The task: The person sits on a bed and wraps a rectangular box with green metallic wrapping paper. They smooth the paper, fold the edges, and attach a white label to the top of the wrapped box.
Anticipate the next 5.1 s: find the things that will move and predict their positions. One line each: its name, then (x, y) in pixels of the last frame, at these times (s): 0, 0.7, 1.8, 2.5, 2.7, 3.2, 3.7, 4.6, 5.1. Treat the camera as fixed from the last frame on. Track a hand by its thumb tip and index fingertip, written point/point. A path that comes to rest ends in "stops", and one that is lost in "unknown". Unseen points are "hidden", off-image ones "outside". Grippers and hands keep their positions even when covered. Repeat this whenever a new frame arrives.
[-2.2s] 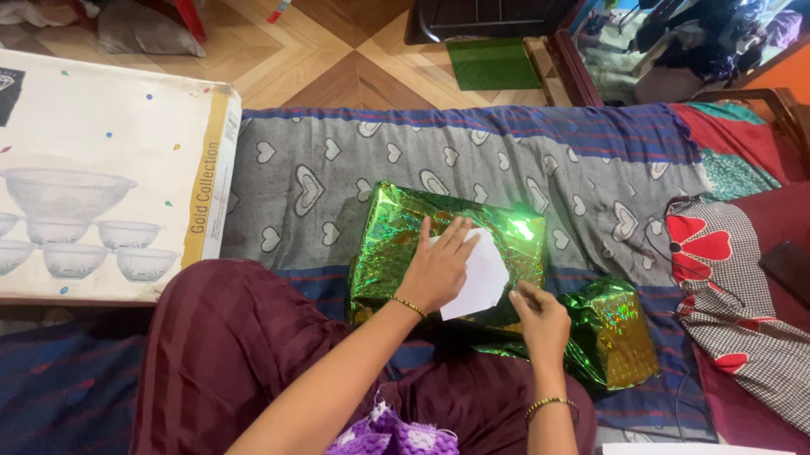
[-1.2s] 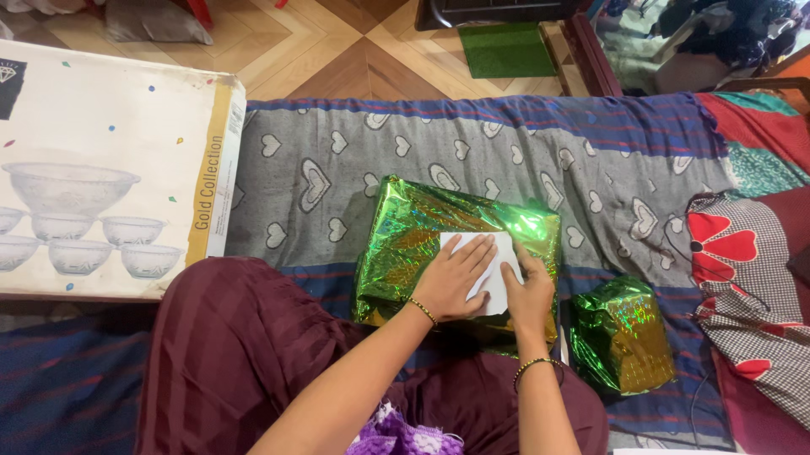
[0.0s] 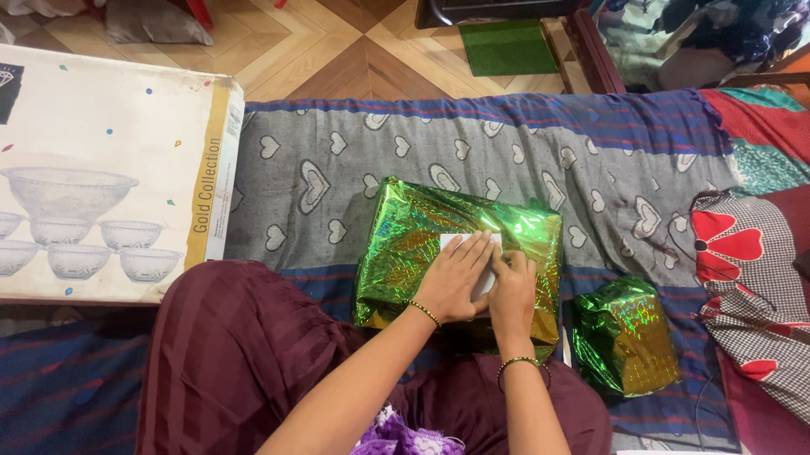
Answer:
right hand: (498, 273)/(492, 247) (496, 254)/(496, 237) (521, 313)/(505, 290) (520, 294)/(500, 262) (515, 258)/(498, 234) (528, 321)/(504, 287) (534, 327)/(511, 306) (500, 269)/(507, 252) (506, 245)/(517, 246)

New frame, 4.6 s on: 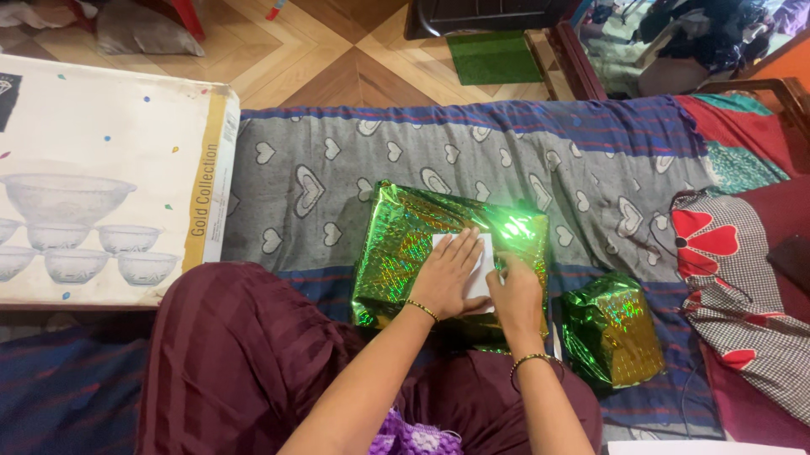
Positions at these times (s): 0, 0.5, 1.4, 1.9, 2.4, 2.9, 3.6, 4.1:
left hand: (487, 299)/(477, 240) (491, 301)/(480, 238) (489, 282)/(485, 232) (489, 284)/(488, 232) (488, 282)/(487, 232) (486, 281)/(484, 230) stops
right hand: (493, 271)/(499, 254) (499, 248)/(509, 249) (496, 232)/(504, 237) (498, 235)/(507, 244) (501, 237)/(509, 249) (502, 234)/(508, 246) (503, 251)/(507, 259) (507, 252)/(511, 260)

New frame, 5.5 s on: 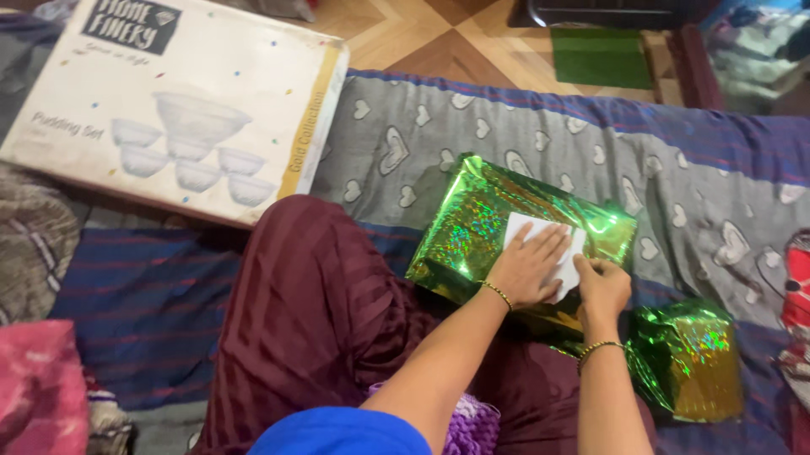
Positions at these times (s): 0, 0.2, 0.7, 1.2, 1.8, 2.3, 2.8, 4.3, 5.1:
narrow white paper strip: (576, 249) (575, 247) (581, 253) (582, 257) (585, 262) (585, 258) (590, 270) (599, 288) (599, 298)
right hand: (577, 258)/(587, 265) (574, 258)/(584, 264) (579, 260)/(588, 266) (581, 261)/(584, 271) (580, 269)/(582, 277) (577, 266)/(576, 282) (579, 279)/(579, 286) (581, 286)/(577, 303) (569, 300)/(572, 315)

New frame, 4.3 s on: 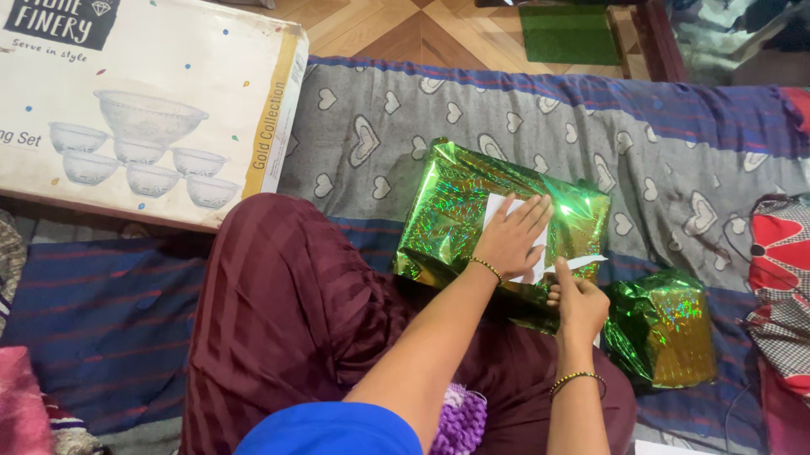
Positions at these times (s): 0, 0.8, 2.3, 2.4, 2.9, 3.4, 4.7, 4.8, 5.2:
white paper label: (515, 236) (513, 235) (517, 255) (518, 254) (515, 252) (505, 245) (504, 252) stops
narrow white paper strip: (577, 263) (577, 273) (599, 325) stops
left hand: (540, 247)/(549, 204) (532, 259)/(543, 218) (505, 256)/(496, 251) (517, 266)/(514, 241) (516, 284)/(528, 235) (527, 290)/(535, 239) (526, 274)/(537, 232) stops
right hand: (560, 262)/(557, 279) (549, 277)/(552, 292) (548, 271)/(566, 254) (545, 267)/(561, 250) (546, 249)/(560, 243) (540, 253)/(557, 246) (545, 254)/(545, 246) (546, 255)/(546, 247) (559, 263)/(551, 248)

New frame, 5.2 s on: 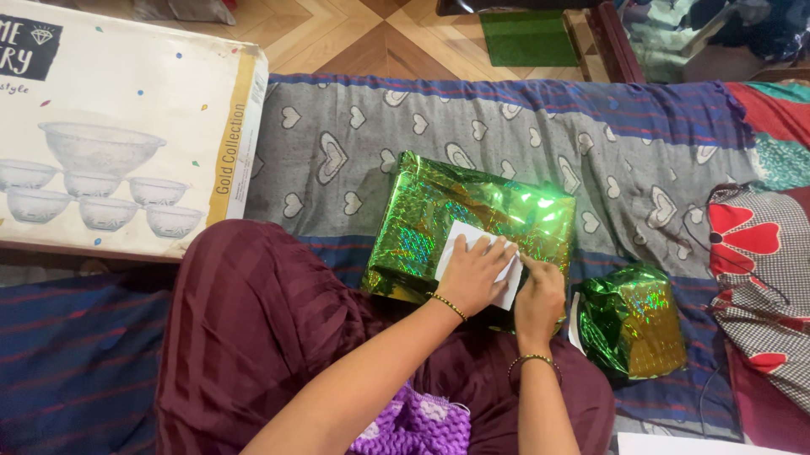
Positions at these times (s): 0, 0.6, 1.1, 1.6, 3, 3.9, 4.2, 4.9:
white paper label: (480, 263) (479, 263) (478, 263) (477, 263) (478, 263) (501, 261) (499, 260) (494, 259)
left hand: (503, 280)/(514, 242) (500, 283)/(510, 240) (501, 284)/(513, 244) (502, 291)/(506, 242) (507, 280)/(509, 238) (536, 229)/(525, 232) (535, 227)/(516, 237) (529, 235)/(520, 234)
right hand: (533, 270)/(524, 255) (532, 279)/(516, 249) (536, 289)/(520, 255) (546, 295)/(526, 259) (524, 253)/(529, 249) (545, 244)/(553, 237) (539, 244)/(544, 232) (536, 243)/(538, 235)

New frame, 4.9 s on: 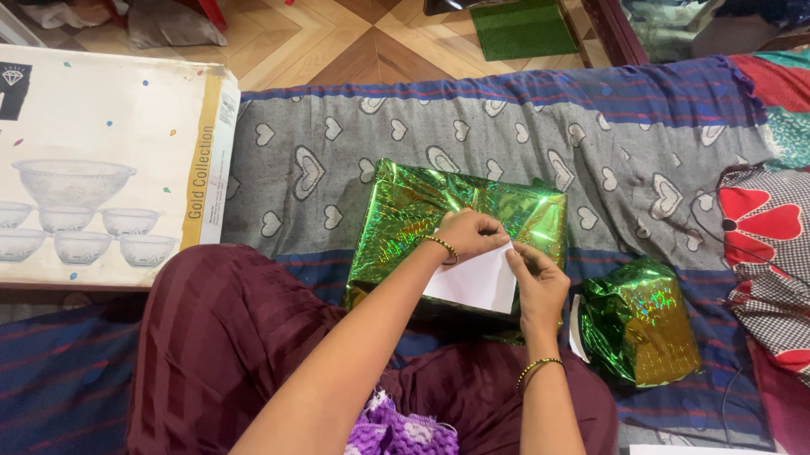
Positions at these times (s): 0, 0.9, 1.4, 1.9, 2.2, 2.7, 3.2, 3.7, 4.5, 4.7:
white paper label: (472, 272) (474, 270) (474, 269) (484, 270) (499, 261) (499, 254) (495, 248) (489, 255) (484, 246) (500, 254)
left hand: (507, 243)/(499, 243) (509, 240)/(499, 242) (509, 240)/(499, 240) (509, 237)/(500, 239) (502, 223)/(495, 223) (482, 230)/(474, 222) (464, 241)/(464, 234) (458, 268)/(468, 218) (451, 255)/(464, 226) (459, 258)/(458, 210)
right hand: (511, 253)/(514, 244) (513, 251)/(511, 251) (514, 250)/(512, 252) (531, 252)/(528, 251) (564, 264)/(562, 247) (519, 276)/(544, 249) (519, 258)/(542, 249) (490, 270)/(520, 236) (496, 270)/(503, 251) (509, 274)/(517, 260)

